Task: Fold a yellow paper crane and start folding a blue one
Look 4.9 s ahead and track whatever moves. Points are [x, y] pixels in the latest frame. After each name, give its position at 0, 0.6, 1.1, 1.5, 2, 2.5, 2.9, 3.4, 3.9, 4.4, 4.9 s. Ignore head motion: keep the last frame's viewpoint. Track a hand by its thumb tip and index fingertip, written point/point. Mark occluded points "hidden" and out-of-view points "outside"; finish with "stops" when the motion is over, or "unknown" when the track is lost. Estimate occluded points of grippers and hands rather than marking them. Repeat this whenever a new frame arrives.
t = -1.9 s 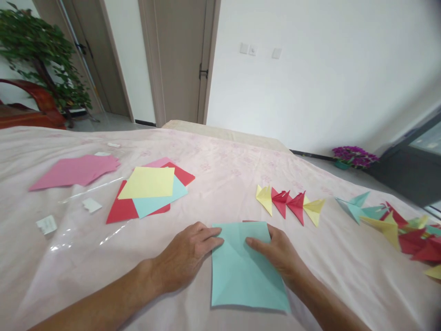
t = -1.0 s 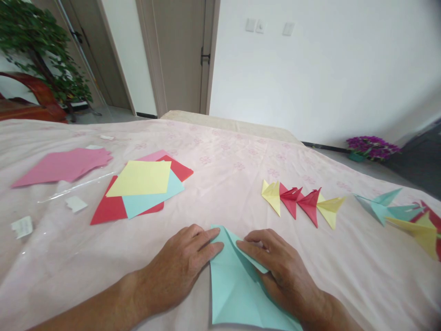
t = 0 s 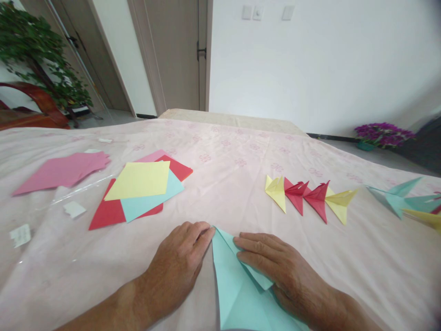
left hand: [200, 246]/[217, 232] [196, 246]/[215, 226] [196, 244]/[219, 229] [195, 243]/[218, 229] [196, 243]/[219, 229] [197, 240]/[217, 229] [198, 239]/[217, 229] [200, 239]/[218, 229] [205, 238]/[220, 227] [205, 245]/[222, 233] [199, 241]/[220, 227]
right hand: [270, 271]/[238, 260] [267, 270]/[238, 261] [268, 270]/[240, 258] [274, 257]/[248, 248] [264, 262]/[250, 259] [265, 271]/[254, 268] [281, 290]/[269, 289] [261, 258]/[231, 238] [252, 255]/[229, 235] [253, 259]/[231, 236] [261, 267]/[243, 240]

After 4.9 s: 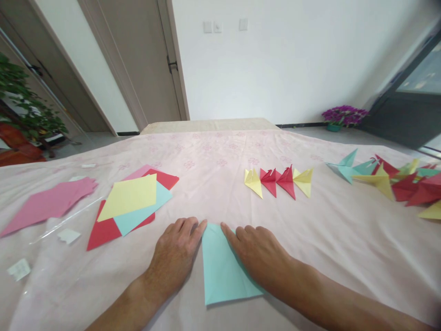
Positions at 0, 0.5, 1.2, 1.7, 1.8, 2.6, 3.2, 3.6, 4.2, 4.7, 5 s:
light blue creased origami paper: [229, 267] [234, 267] [229, 271] [221, 237] [219, 233] [217, 237] [210, 232] stops
left hand: [191, 237]/[207, 221] [187, 238]/[205, 222] [201, 257]/[197, 219] [219, 211]/[229, 212] [222, 214]/[231, 209] [221, 223]/[225, 224] [225, 230]/[232, 229] [224, 231]/[227, 232] [223, 230]/[233, 226] stops
right hand: [244, 245]/[226, 227] [287, 267]/[257, 243] [270, 276]/[258, 274] [259, 268]/[240, 264] [260, 258]/[243, 253] [264, 259]/[250, 247] [266, 259]/[251, 247] [266, 259]/[251, 247] [266, 260]/[251, 248] [266, 255]/[249, 239] [266, 257]/[246, 236]

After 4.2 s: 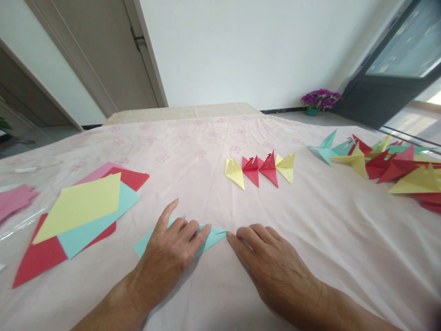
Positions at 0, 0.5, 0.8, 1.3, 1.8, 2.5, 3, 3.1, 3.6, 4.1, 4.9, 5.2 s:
left hand: [196, 234]/[210, 227] [197, 235]/[208, 227] [199, 234]/[209, 226] [179, 226]/[189, 219] [175, 223]/[188, 213] [162, 229]/[178, 222] [190, 229]/[174, 237] [191, 231]/[170, 241] [188, 235]/[183, 227] [183, 238]/[202, 226] [186, 240]/[193, 238] [197, 241]/[195, 235]
right hand: [248, 259]/[231, 247] [247, 254]/[229, 238] [247, 255]/[225, 235] [247, 257]/[227, 240] [248, 255]/[226, 238] [250, 258]/[226, 240] [249, 254]/[228, 240] [248, 253]/[227, 239] [248, 255]/[229, 241] [247, 254]/[227, 240] [244, 250]/[227, 242] [242, 249]/[232, 252]

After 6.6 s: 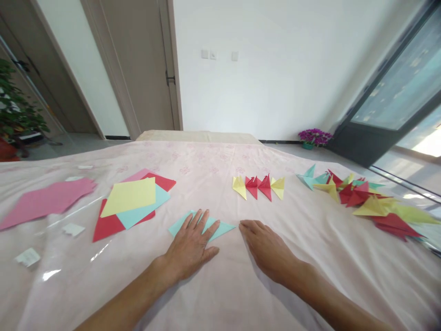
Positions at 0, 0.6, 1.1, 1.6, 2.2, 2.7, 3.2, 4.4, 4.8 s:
light blue creased origami paper: [202, 227] [199, 229] [198, 228] [201, 232] [216, 233] [220, 234] [225, 236] [228, 240] [226, 241]
left hand: [216, 248]/[220, 223] [214, 244]/[216, 221] [191, 222]/[189, 207] [192, 242]/[189, 227] [231, 288]/[227, 247] [209, 243]/[213, 228] [220, 245]/[224, 233] [203, 237]/[213, 225] [203, 234]/[211, 222]
right hand: [253, 241]/[240, 234] [221, 249]/[222, 225] [226, 248]/[227, 224] [223, 223]/[220, 220] [222, 210]/[223, 211] [232, 217]/[228, 195] [237, 219]/[238, 204] [239, 222]/[223, 216] [245, 234]/[222, 222]

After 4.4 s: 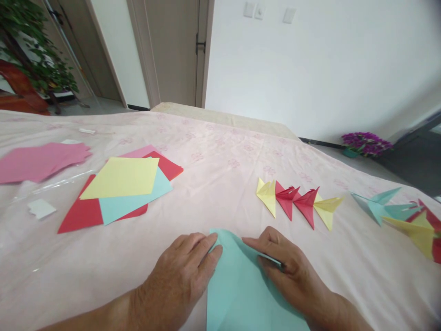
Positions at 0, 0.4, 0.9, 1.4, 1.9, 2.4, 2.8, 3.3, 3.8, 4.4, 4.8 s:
light blue creased origami paper: [243, 290] [240, 289] [238, 288] [238, 290] [239, 293] [243, 297] [246, 302] stops
left hand: [204, 266]/[222, 251] [205, 263]/[220, 245] [204, 251]/[215, 237] [201, 247]/[218, 228] [201, 250]/[218, 233] [200, 244]/[217, 232] [198, 243]/[217, 234] [195, 243]/[218, 233] [195, 242]/[219, 234] [198, 257]/[221, 235] [209, 277]/[221, 236]
right hand: [265, 261]/[241, 243] [272, 283]/[237, 253] [258, 291]/[234, 261] [257, 297]/[235, 263] [266, 286]/[236, 258] [270, 268]/[242, 255] [269, 266]/[245, 256] [263, 270]/[248, 260] [272, 278]/[249, 262] [277, 275]/[249, 262] [276, 274]/[249, 262]

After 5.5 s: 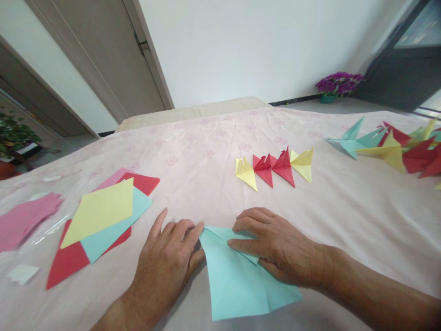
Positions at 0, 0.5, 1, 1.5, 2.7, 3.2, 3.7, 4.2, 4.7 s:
light blue creased origami paper: [241, 275] [241, 277] [239, 276] [238, 278] [238, 280] [238, 279] [239, 284] [239, 286] [234, 284]
left hand: [206, 243]/[205, 226] [198, 240]/[209, 240] [190, 237]/[202, 239] [187, 238]/[204, 230] [191, 251]/[213, 231] [194, 253]/[214, 235] [195, 255]/[217, 237] [198, 258]/[219, 239] [200, 256]/[223, 236]
right hand: [255, 252]/[232, 249] [258, 254]/[231, 247] [253, 254]/[231, 250] [253, 256]/[231, 254] [249, 260]/[231, 256] [250, 260]/[230, 256] [251, 261]/[234, 255] [272, 275]/[247, 265] [246, 253]/[233, 242]

